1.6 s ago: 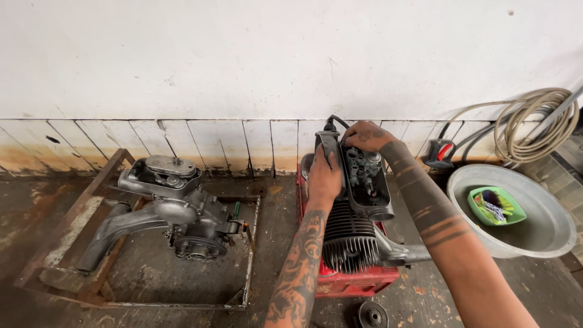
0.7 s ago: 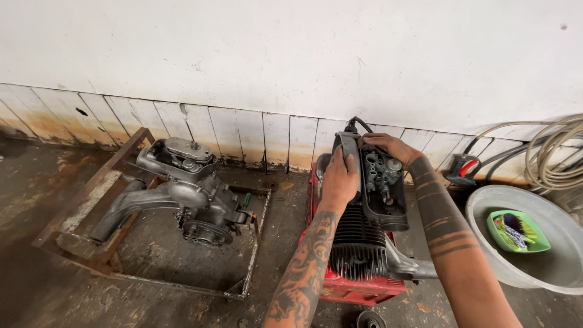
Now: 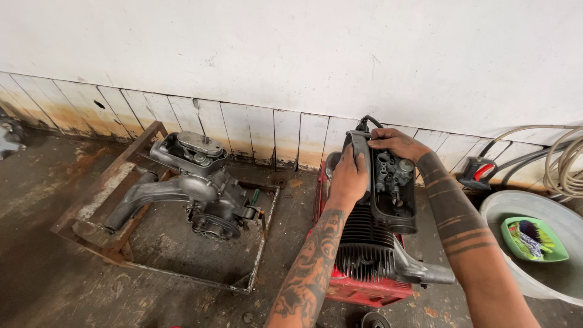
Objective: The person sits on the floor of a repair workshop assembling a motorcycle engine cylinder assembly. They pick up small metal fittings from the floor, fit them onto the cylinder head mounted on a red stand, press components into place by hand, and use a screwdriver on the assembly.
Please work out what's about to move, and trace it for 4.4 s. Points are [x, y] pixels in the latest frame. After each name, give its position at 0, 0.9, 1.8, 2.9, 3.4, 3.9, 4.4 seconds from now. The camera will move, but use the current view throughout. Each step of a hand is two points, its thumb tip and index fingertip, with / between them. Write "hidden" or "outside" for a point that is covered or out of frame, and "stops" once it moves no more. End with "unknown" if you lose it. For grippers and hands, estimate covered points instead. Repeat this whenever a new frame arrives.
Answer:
left hand: [358, 155]/[351, 144] [358, 154]/[349, 144] [362, 159]/[347, 145] [378, 150]/[378, 132] [375, 154]/[374, 149] [379, 158]/[384, 158] [384, 159]/[389, 158]
right hand: [371, 144]/[370, 145] [402, 143]/[382, 141] [402, 196]/[411, 179] [410, 217]/[421, 192] [401, 212]/[421, 188] [383, 186]/[407, 161] [378, 180]/[395, 165]

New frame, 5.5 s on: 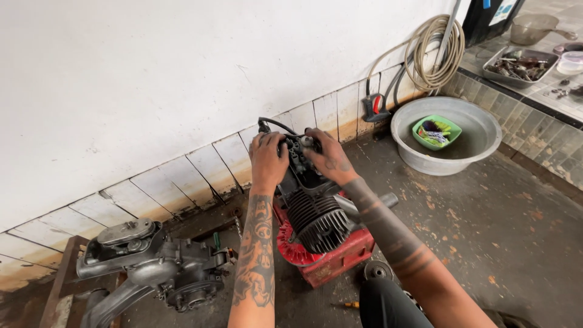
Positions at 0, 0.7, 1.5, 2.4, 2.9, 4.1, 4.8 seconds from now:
left hand: [283, 144]/[283, 135] [282, 147]/[285, 134] [284, 145]/[284, 140] [262, 143]/[252, 125] [261, 145]/[256, 127] stops
right hand: [306, 148]/[307, 130] [307, 163]/[306, 129] [309, 164]/[305, 153] [284, 146]/[292, 134] [282, 147]/[290, 138] [277, 137]/[288, 139] [281, 127]/[282, 128]

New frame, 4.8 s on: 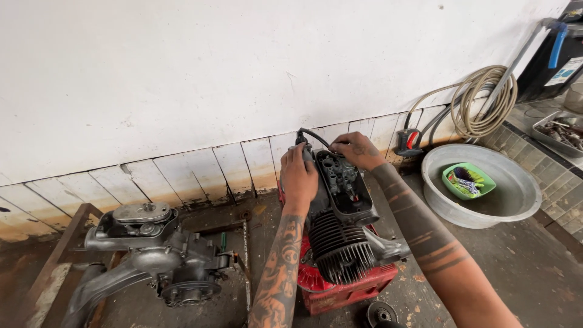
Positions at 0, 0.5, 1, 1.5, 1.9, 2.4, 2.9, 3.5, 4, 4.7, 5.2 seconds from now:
T-handle socket wrench: hidden hidden hidden hidden outside outside outside outside outside outside [360, 170]
left hand: [306, 159]/[305, 142] [305, 158]/[306, 140] [322, 161]/[328, 151] [303, 242]/[299, 223] outside outside outside outside outside outside [337, 192]/[333, 171]
right hand: [332, 147]/[331, 148] [334, 153]/[330, 152] [360, 179]/[351, 151] [450, 288]/[449, 261] outside outside outside outside outside [425, 314]/[428, 306] [356, 159]/[358, 150]

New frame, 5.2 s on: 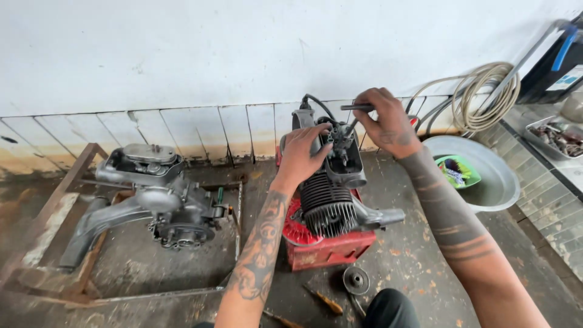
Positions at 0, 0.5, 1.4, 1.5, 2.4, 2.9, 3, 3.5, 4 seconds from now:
T-handle socket wrench: [354, 119] [340, 111] [337, 109] [339, 108] [336, 115] [335, 112] [332, 118] [333, 116] [330, 112]
left hand: [331, 143]/[330, 123] [341, 125]/[340, 119] [338, 124]/[335, 120] [337, 124]/[335, 120] [336, 128]/[332, 122] stops
right hand: [353, 114]/[355, 105] [338, 102]/[336, 96] [349, 108]/[339, 102] [346, 108]/[345, 99] [327, 97]/[338, 77] [340, 114]/[341, 100] [334, 111]/[346, 100] [337, 114]/[342, 103] [346, 106]/[333, 101]

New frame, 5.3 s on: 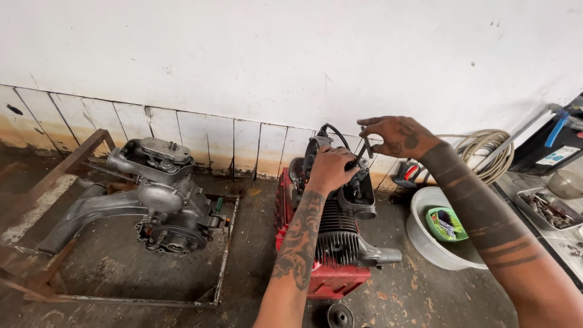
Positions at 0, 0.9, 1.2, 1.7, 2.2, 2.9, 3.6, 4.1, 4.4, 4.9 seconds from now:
T-handle socket wrench: [363, 150] [364, 150] [362, 148] [361, 151] [361, 153] [364, 155] [362, 163] [367, 162] stops
right hand: [373, 148]/[364, 134] [360, 143]/[373, 142] [372, 145]/[365, 132] [365, 142]/[370, 138] [374, 136]/[361, 127] [364, 148]/[374, 144] [369, 156]/[377, 147] [365, 151]/[379, 149] [381, 151]/[375, 141] [369, 145]/[382, 158]

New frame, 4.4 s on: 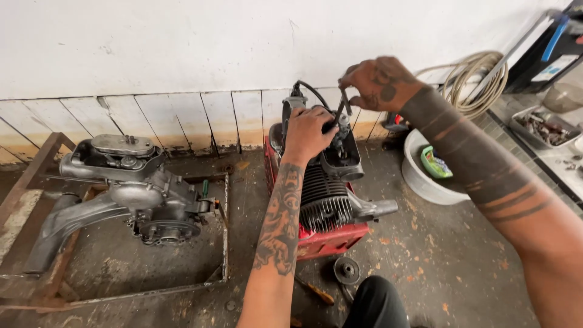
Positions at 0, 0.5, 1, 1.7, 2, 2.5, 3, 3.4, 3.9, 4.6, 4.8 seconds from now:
T-handle socket wrench: [341, 108] [343, 110] [341, 108] [338, 105] [336, 105] [334, 109] [332, 116] [335, 117] [339, 111] [335, 108] [341, 108]
right hand: [355, 96]/[347, 86] [340, 92]/[357, 105] [340, 89]/[348, 85] [334, 97]/[350, 98] [345, 112]/[341, 85] [347, 86]/[335, 75] [329, 110]/[350, 91] [326, 102]/[349, 106] [325, 96]/[325, 90] [337, 96]/[333, 88] [343, 113]/[336, 90]

